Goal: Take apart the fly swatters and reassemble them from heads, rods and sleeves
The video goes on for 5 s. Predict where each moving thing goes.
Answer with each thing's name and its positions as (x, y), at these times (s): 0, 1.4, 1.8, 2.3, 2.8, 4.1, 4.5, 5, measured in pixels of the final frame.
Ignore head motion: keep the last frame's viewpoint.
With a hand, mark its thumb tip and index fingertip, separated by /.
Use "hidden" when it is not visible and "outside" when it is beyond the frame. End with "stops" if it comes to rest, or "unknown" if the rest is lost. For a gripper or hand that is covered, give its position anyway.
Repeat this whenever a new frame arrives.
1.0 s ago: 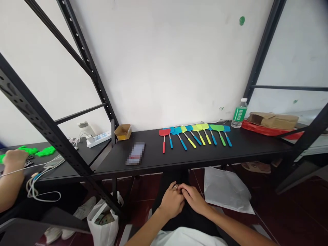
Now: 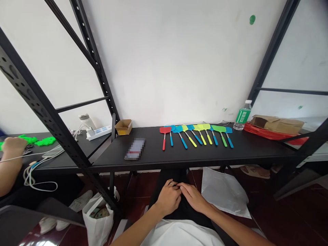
bunch of colorful fly swatters: (189, 134) (189, 134) (189, 134) (189, 134) (189, 134) (183, 133) (171, 134) (160, 136)
blue swatter head: (229, 130) (229, 130) (229, 130) (229, 130) (229, 130) (203, 128) (184, 129) (175, 132)
yellow swatter head: (206, 126) (206, 126) (206, 126) (206, 126) (206, 126) (198, 127) (179, 129) (170, 132)
left hand: (180, 195)/(183, 194) (180, 195)/(183, 194) (180, 195)/(183, 194) (180, 195)/(182, 195) (169, 147)/(172, 144) (181, 143)/(179, 137) (172, 147)/(170, 139) (166, 151)/(161, 140)
right hand: (182, 186)/(175, 186) (181, 185)/(175, 186) (181, 185)/(175, 187) (181, 186)/(174, 186) (198, 145)/(195, 144) (187, 140)/(192, 135) (172, 145)/(173, 139) (165, 144)/(160, 139)

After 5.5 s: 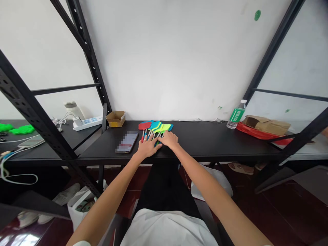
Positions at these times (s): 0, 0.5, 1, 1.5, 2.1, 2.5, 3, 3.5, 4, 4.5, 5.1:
bunch of colorful fly swatters: (154, 131) (149, 131) (144, 129) (143, 133) stops
blue swatter head: (171, 127) (182, 126) (188, 119) (195, 109) (208, 112) (201, 113) (192, 111) (205, 110) (196, 121) (192, 122) (199, 115)
blue handle sleeve: hidden (187, 144) (189, 140) (182, 131) (189, 132) (187, 136) (187, 135) (175, 135) (166, 136) (163, 137) (163, 137)
silver metal rod: hidden hidden (187, 129) (186, 123) (195, 125) (193, 127) (189, 126) (205, 137) (198, 153) (192, 157) (194, 161)
yellow swatter head: (165, 127) (161, 127) (156, 127) stops
left hand: (162, 144)/(159, 138) (153, 144)/(154, 138) (147, 143)/(148, 137) (180, 136)/(180, 134) (188, 137)/(187, 136) (192, 140)/(187, 142) (192, 137)/(185, 142) (173, 138)/(168, 130) (175, 143)/(168, 138) (178, 133)/(178, 133) (188, 127)/(187, 133)
right hand: (160, 137)/(164, 135) (181, 137)/(183, 135) (186, 129)/(185, 133) (184, 121)/(185, 123) (197, 114)/(196, 121) (194, 112)/(193, 122) (194, 111)/(191, 119) (204, 117)/(204, 120) (195, 131)/(195, 134) (186, 135)/(189, 137) (187, 130)/(188, 139)

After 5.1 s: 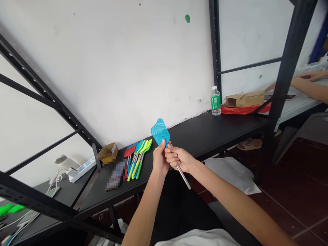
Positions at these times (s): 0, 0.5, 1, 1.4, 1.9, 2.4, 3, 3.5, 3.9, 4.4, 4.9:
blue swatter head: (160, 132) (125, 141) (136, 155) (142, 155) (151, 150) (195, 135) stops
silver metal rod: (181, 172) (179, 163) (171, 151) (170, 150) (169, 150) (167, 150) (165, 151) (162, 155) (155, 158) (153, 156) (164, 154)
left hand: (165, 140)/(169, 145) (131, 146)/(133, 149) (141, 158)/(144, 161) (145, 158)/(148, 159) (156, 155)/(158, 157) (141, 167)/(140, 166) (141, 173)/(136, 174) (141, 173)/(138, 175) (141, 173)/(138, 174) (140, 173)/(138, 174) (168, 150)/(171, 145)
right hand: (165, 144)/(170, 152) (164, 143)/(163, 144) (165, 141)/(164, 136) (166, 144)/(164, 140) (159, 146)/(158, 143) (201, 133)/(200, 131) (175, 151)/(179, 152) (172, 157)/(173, 155) (165, 163)/(165, 160) (162, 160)/(162, 160) (173, 160)/(170, 157)

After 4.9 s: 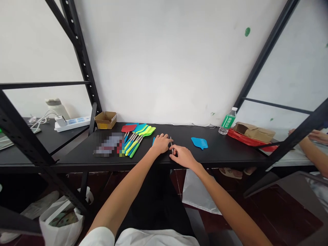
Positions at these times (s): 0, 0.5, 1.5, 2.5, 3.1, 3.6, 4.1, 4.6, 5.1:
blue handle sleeve: (154, 141) (149, 149) (155, 141) (163, 139) (157, 140) stops
silver metal rod: (172, 145) (170, 144) (170, 144) (171, 142) (172, 141) (170, 142) (159, 141) stops
yellow swatter head: (150, 130) (150, 130) (150, 130) (150, 130) (150, 130) (153, 126) (200, 129) (195, 127) (191, 124)
yellow handle sleeve: hidden hidden hidden hidden hidden hidden (181, 147) (180, 153) (177, 157)
left hand: (169, 143)/(173, 140) (144, 147)/(150, 144) (155, 149)/(157, 147) (165, 146)/(166, 144) (141, 142)/(139, 138) (141, 138)/(136, 139) (181, 151)/(175, 152) (182, 155)/(178, 167) (176, 155)/(176, 166)
right hand: (172, 155)/(170, 150) (192, 149)/(189, 146) (191, 149)/(189, 149) (171, 146)/(172, 150) (170, 144)/(174, 149) (171, 143)/(174, 148) (188, 129)/(187, 132) (188, 130)/(186, 135) (183, 126)/(184, 135)

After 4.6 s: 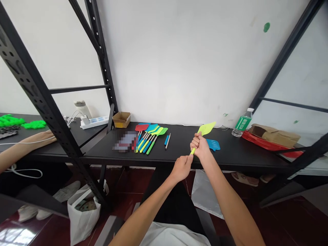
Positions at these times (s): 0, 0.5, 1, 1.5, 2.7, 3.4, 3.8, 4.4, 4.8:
yellow swatter head: (207, 128) (202, 125) (221, 125) (207, 130) (210, 125) (203, 134) (205, 133) (213, 134) (215, 133)
yellow handle sleeve: (192, 152) (190, 156) (167, 139) (165, 139) stops
silver metal rod: (196, 142) (194, 141) (211, 155) (202, 156) (203, 155) (192, 166) (201, 180) (203, 183) (202, 166)
left hand: (193, 154)/(190, 166) (188, 154)/(188, 165) (169, 144)/(170, 147) (168, 141)/(165, 140) (204, 159)/(204, 168) (201, 148)/(200, 157) (205, 151)/(204, 161) (209, 157)/(209, 169) (208, 160)/(204, 171)
right hand: (199, 131)/(198, 136) (195, 127)/(196, 135) (213, 131)/(214, 138) (203, 141)/(204, 142) (207, 133)/(209, 135) (201, 140)/(197, 141) (208, 138)/(203, 146) (214, 140)/(208, 142) (217, 134)/(215, 135)

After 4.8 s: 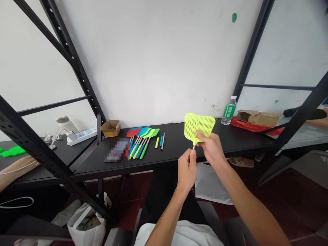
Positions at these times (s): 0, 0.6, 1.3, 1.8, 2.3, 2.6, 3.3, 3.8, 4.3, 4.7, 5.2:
silver metal rod: (163, 141) (163, 141) (163, 140) (163, 138) (168, 137) (174, 137) (163, 140) stops
yellow swatter head: (199, 127) (205, 137) (207, 136) (206, 137) stops
silver metal rod: (192, 161) (172, 151) (168, 143) (164, 138) (170, 138) (176, 137) (176, 140) stops
green fly swatter: (148, 142) (148, 142) (148, 142) (148, 142) (148, 142) (148, 142) (148, 142) (148, 141) (150, 130) (174, 130) (189, 142)
left hand: (196, 154)/(194, 166) (175, 140)/(174, 129) (172, 137)/(171, 133) (166, 150)/(168, 145) (171, 146)/(173, 147) (178, 146)/(180, 147) (154, 147)/(154, 144) (146, 151)/(142, 156) (143, 143)/(143, 150) (161, 146)/(159, 147) (169, 150)/(166, 149)
right hand: (200, 128)/(200, 129) (210, 136)/(213, 133) (210, 138)/(209, 137) (211, 139)/(209, 137) (210, 139)/(209, 138) (210, 139)/(209, 138) (210, 138)/(209, 138) (210, 138)/(209, 138) (211, 137)/(209, 137) (192, 135)/(186, 136) (185, 135)/(193, 148)

